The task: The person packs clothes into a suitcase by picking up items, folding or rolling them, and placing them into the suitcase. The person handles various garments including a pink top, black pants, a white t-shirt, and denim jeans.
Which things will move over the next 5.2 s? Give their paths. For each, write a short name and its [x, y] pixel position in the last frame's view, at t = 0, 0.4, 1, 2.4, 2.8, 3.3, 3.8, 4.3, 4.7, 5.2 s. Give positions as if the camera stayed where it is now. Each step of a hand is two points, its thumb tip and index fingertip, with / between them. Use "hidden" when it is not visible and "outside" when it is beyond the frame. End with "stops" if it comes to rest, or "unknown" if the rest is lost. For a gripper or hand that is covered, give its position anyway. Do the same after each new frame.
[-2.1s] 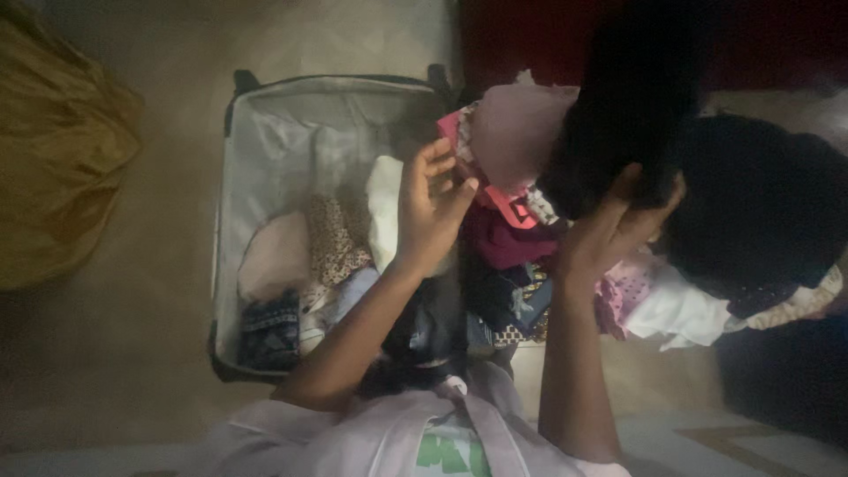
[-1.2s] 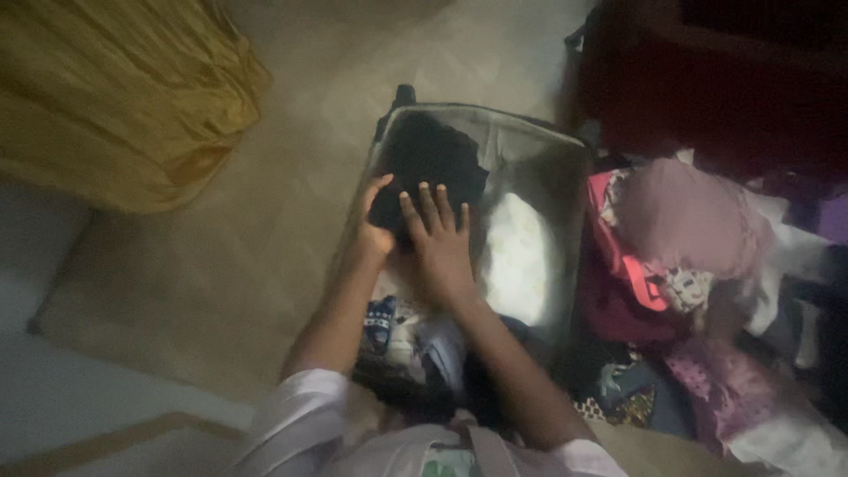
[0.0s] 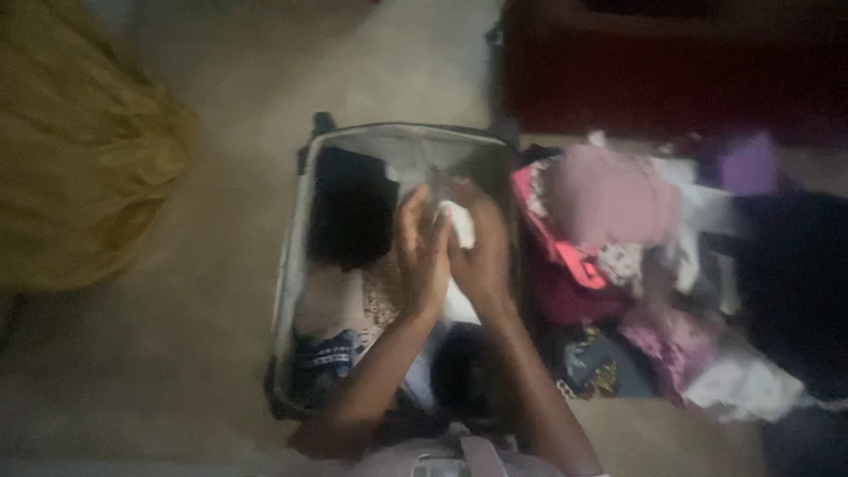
dusty pink top: [610, 196] [591, 182] [559, 175] [455, 171] [464, 189] [481, 191] stops
white patterned garment with coral straps: [612, 262] [612, 262] [612, 262] [612, 262] [612, 262] [569, 189] [572, 180] [573, 183] [572, 188] [579, 201]
left hand: [448, 219]/[422, 194] [557, 212]/[528, 185] [523, 183]/[522, 162] [437, 178]/[418, 157] [469, 183]/[450, 163] [478, 186]/[444, 158] [532, 196]/[522, 168] [544, 212]/[526, 191] [538, 205]/[531, 208] [550, 178]/[554, 178]
right hand: [446, 226]/[456, 190] [596, 202]/[653, 182] [561, 216]/[606, 172] [465, 229]/[498, 186] [476, 233]/[510, 188] [536, 222]/[589, 190] [555, 217]/[574, 190] [584, 223]/[606, 210] [589, 229]/[619, 212] [589, 245]/[600, 229]

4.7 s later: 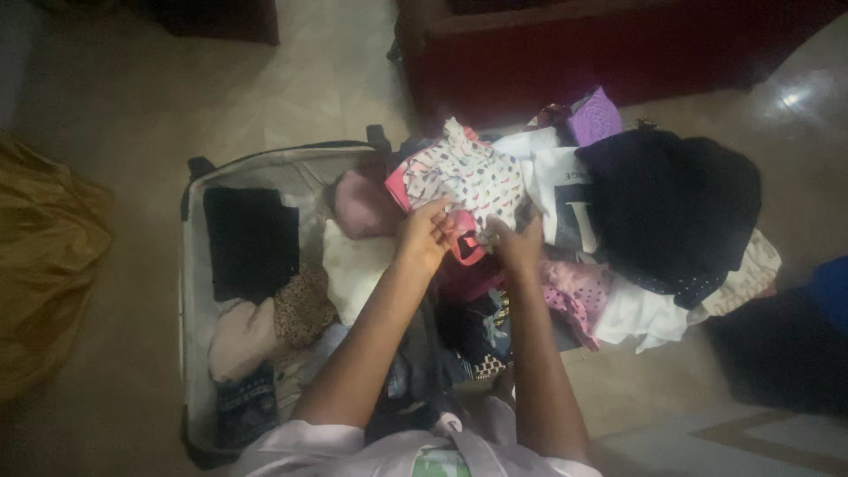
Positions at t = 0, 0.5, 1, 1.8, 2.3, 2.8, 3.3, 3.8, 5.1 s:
white patterned garment with coral straps: [466, 182] [473, 193] [476, 198] [456, 186] [445, 189] [434, 186] [320, 237] [315, 246] [300, 230]
bright pink garment with white stripe: [400, 184] [400, 184] [400, 184] [400, 184] [400, 184] [400, 184] [400, 184] [400, 184] [432, 177]
left hand: [442, 204]/[438, 208] [445, 176]/[452, 176] [450, 186]/[437, 169] [411, 202]/[426, 196] [402, 205]/[420, 192] [398, 202]/[407, 188] [279, 252]/[301, 218] [319, 289]/[312, 266] [418, 228]/[396, 204]
right hand: [492, 216]/[517, 195] [489, 232]/[498, 214] [494, 239]/[510, 218] [425, 212]/[432, 170] [435, 210]/[437, 181] [405, 240]/[417, 195] [381, 202]/[381, 194] [346, 201]/[349, 197] [405, 230]/[418, 183]

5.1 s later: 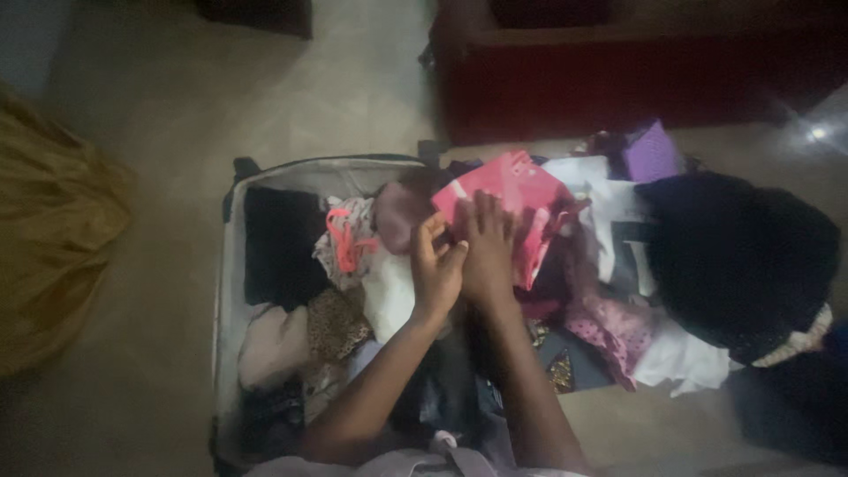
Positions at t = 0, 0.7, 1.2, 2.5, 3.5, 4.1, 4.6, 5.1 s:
bright pink garment with white stripe: [507, 205] [525, 218] [446, 232] [356, 240] [353, 227] [345, 232] stops
black garment with white waistband: hidden hidden [521, 229] [521, 229] [521, 229] [493, 220] [483, 215] [449, 205]
left hand: [463, 244]/[442, 217] [457, 232]/[444, 212] [379, 193]/[425, 180] [343, 214]/[344, 203] [381, 229]/[363, 203] [452, 231]/[433, 209] [463, 238]/[446, 213] [426, 208]/[452, 208]
right hand: [448, 244]/[467, 198] [523, 205]/[519, 189] [476, 243]/[457, 221] [391, 269]/[404, 256] [364, 303]/[361, 273] [484, 270]/[498, 210] [523, 250]/[520, 203] [450, 252]/[449, 210]

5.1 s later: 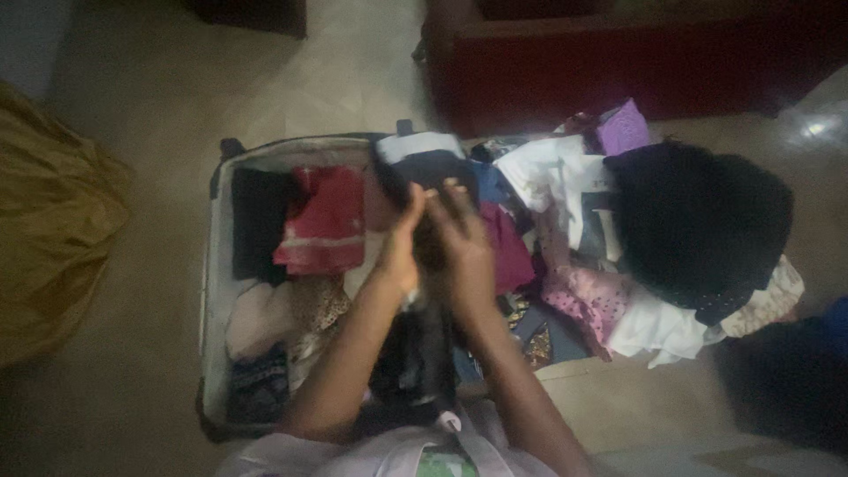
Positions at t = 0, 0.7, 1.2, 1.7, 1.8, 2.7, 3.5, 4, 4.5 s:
black garment with white waistband: [431, 192] [340, 282] [335, 294] [363, 256] [382, 245] [295, 287] [275, 297] stops
large folded black garment: [700, 225] [700, 225] [700, 225] [700, 225] [700, 225] [700, 225] [700, 225] [700, 225] [706, 198]
left hand: [407, 194]/[435, 197] [293, 264]/[337, 255] [304, 273]/[292, 270] [274, 256]/[245, 243] [269, 256]/[242, 242] [309, 283]/[294, 256] [352, 264]/[334, 235] [526, 229]/[521, 194] [673, 201]/[652, 189]
right hand: [430, 236]/[426, 194] [342, 295]/[376, 246] [328, 314]/[342, 278] [373, 275]/[366, 275] [388, 263]/[386, 254] [312, 296]/[303, 292] [366, 273]/[364, 253] [561, 221]/[574, 200] [728, 221]/[799, 201]

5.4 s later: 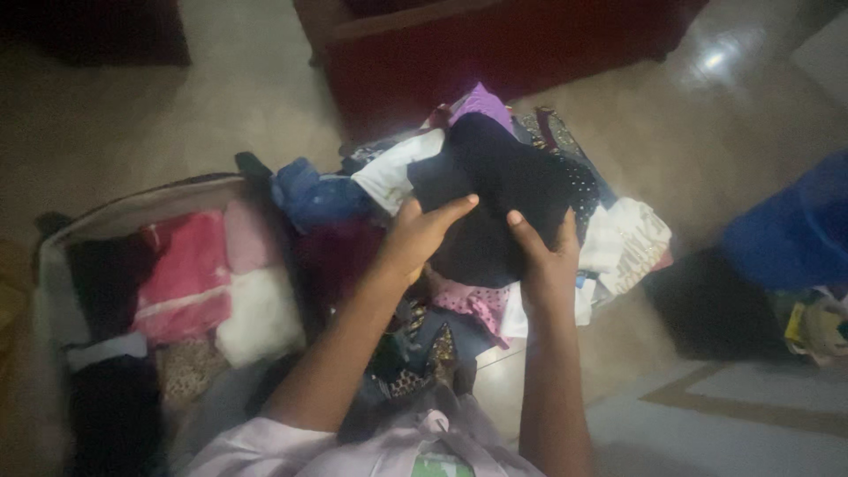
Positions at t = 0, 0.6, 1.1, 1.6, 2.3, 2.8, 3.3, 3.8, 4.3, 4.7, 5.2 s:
large folded black garment: [493, 199] [324, 265] [233, 396] [171, 349] [307, 358] [296, 365] [296, 366] [273, 350] stops
black polka-dot garment: [575, 186] [575, 186] [575, 186] [575, 186] [575, 186] [575, 186] [575, 186] [575, 186] [518, 216] [506, 235] [486, 193]
left hand: [472, 203]/[468, 185] [284, 245]/[255, 221] [215, 414]/[204, 313] [154, 355]/[138, 367] [302, 344]/[307, 337] [275, 370]/[261, 322] [280, 387]/[274, 326] [378, 282]/[363, 235] [521, 202]/[490, 171] [536, 213]/[508, 182] [483, 163]/[472, 146]
right hand: [516, 216]/[536, 186] [344, 273]/[352, 245] [206, 368]/[220, 311] [210, 342]/[230, 306] [251, 350]/[271, 305] [272, 365]/[281, 316] [287, 365]/[281, 320] [428, 258]/[470, 215] [532, 234]/[580, 202] [534, 242]/[572, 210] [516, 247]/[564, 201]

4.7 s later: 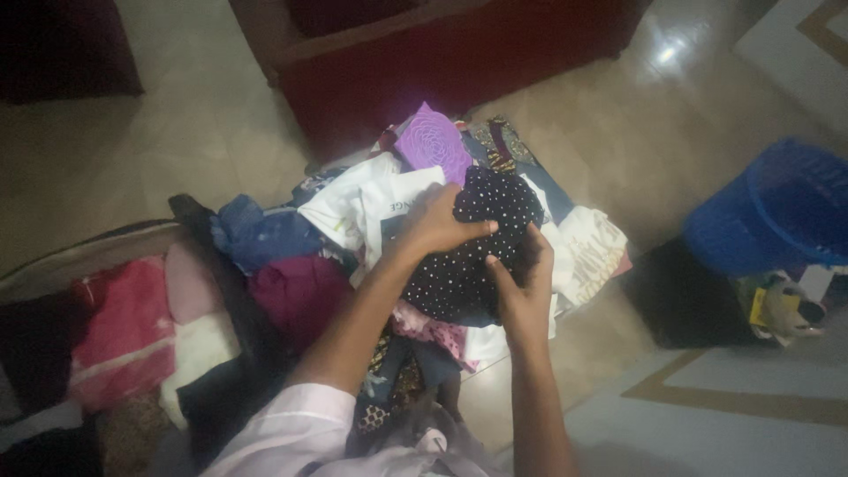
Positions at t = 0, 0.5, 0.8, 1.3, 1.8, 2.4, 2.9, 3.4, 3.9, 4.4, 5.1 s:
black polka-dot garment: [473, 245] [440, 208] [304, 201] [141, 375] [37, 476] outside outside outside hidden hidden hidden
white striped shirt with letter print: [546, 199] [546, 199] [546, 199] [546, 199] [546, 199] [546, 199] [546, 199] [546, 199] [546, 199] [497, 231] [491, 242]
left hand: [493, 228]/[464, 195] [427, 184]/[418, 164] [293, 189]/[269, 165] [114, 360]/[117, 309] outside outside outside [191, 397]/[176, 379] [383, 320]/[377, 286] [483, 284]/[474, 242] [450, 264]/[426, 216]
right hand: [491, 260]/[529, 224] [466, 271]/[514, 219] [350, 306]/[404, 225] [175, 361]/[189, 324] [62, 464]/[52, 410] outside outside [208, 386]/[200, 370] [443, 285]/[460, 267] [527, 255]/[548, 248] [539, 257]/[534, 221]

